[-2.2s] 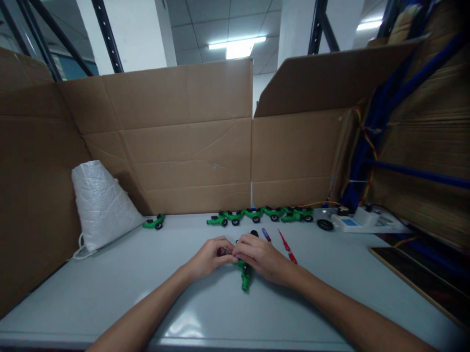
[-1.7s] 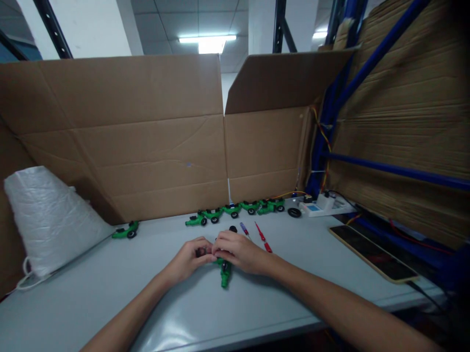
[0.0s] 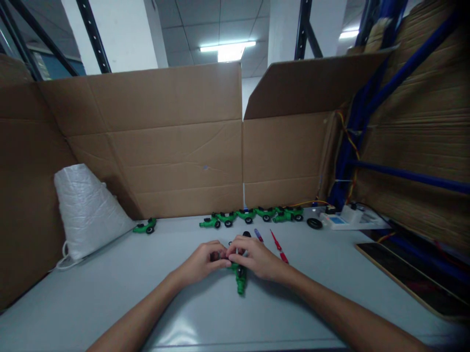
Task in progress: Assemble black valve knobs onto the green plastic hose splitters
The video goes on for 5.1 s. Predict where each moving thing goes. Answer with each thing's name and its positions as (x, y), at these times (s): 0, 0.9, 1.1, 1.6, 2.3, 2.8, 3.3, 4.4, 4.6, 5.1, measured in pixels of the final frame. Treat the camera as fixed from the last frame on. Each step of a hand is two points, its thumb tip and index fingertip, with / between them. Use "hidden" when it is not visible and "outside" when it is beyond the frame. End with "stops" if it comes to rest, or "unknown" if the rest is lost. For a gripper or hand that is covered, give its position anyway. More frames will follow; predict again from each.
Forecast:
green plastic hose splitter: (241, 277) (243, 277) (243, 277) (241, 273) (242, 273) (247, 281) stops
purple-handled screwdriver: (259, 236) (259, 236) (259, 236) (258, 230) (257, 222) (240, 234) (238, 238) (230, 241) (228, 238) (228, 238)
left hand: (234, 264)/(227, 265) (234, 270)/(227, 267) (234, 272)/(227, 267) (234, 264)/(232, 258) (235, 263)/(234, 263) (240, 268)/(239, 269) (241, 270)/(240, 272) (243, 267)/(242, 272) stops
right hand: (230, 258)/(229, 261) (229, 264)/(236, 263) (230, 264)/(234, 263) (248, 230)/(247, 233) (257, 221)/(257, 221) (241, 237)/(239, 231) (237, 242)/(235, 236) (231, 247)/(231, 249) stops

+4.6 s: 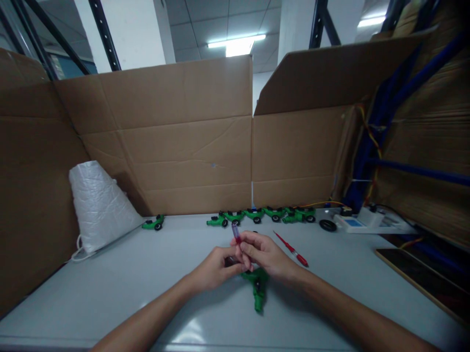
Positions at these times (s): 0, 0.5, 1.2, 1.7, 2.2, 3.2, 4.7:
right hand: (239, 246)/(238, 250) (238, 246)/(241, 251) (238, 250)/(245, 248) (241, 244)/(231, 233) (241, 242)/(233, 241) (242, 243)/(240, 248) (243, 244)/(242, 248)

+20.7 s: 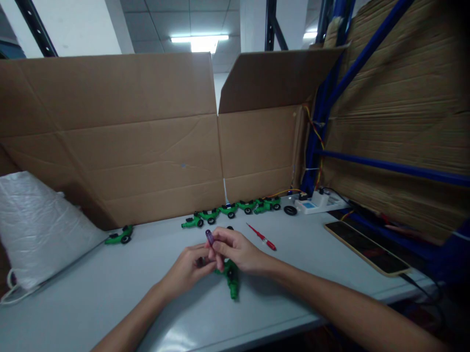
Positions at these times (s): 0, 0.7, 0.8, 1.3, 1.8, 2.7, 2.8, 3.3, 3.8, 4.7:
green plastic hose splitter: (231, 275) (232, 276) (232, 275) (231, 276) (231, 275) (225, 268) (226, 264) (214, 264) (213, 256) (200, 232)
purple-handled screwdriver: (211, 241) (214, 237) (215, 237) (215, 238) (218, 236) (238, 227) (238, 227) (237, 227) (238, 229) (240, 231)
black valve knob: hidden hidden hidden hidden (223, 266) (218, 259) (219, 256) hidden hidden hidden
black valve knob: hidden hidden hidden hidden hidden (216, 241) (216, 241) (216, 241) (216, 241) (218, 251)
left hand: (220, 265)/(219, 271) (221, 265)/(221, 270) (221, 266)/(221, 270) (221, 266)/(220, 271) (220, 266)/(220, 269) (216, 261)/(220, 260) (215, 260)/(221, 258) (209, 250)/(214, 251) (204, 246)/(211, 245) (195, 238)/(196, 229)
right hand: (212, 245)/(211, 248) (211, 245)/(215, 245) (210, 248)/(217, 243) (210, 249)/(217, 244) (211, 245)/(219, 241) (240, 230)/(240, 227) (241, 230)/(241, 228) (240, 227)/(237, 225) (228, 240)/(218, 240) (220, 257)/(219, 255)

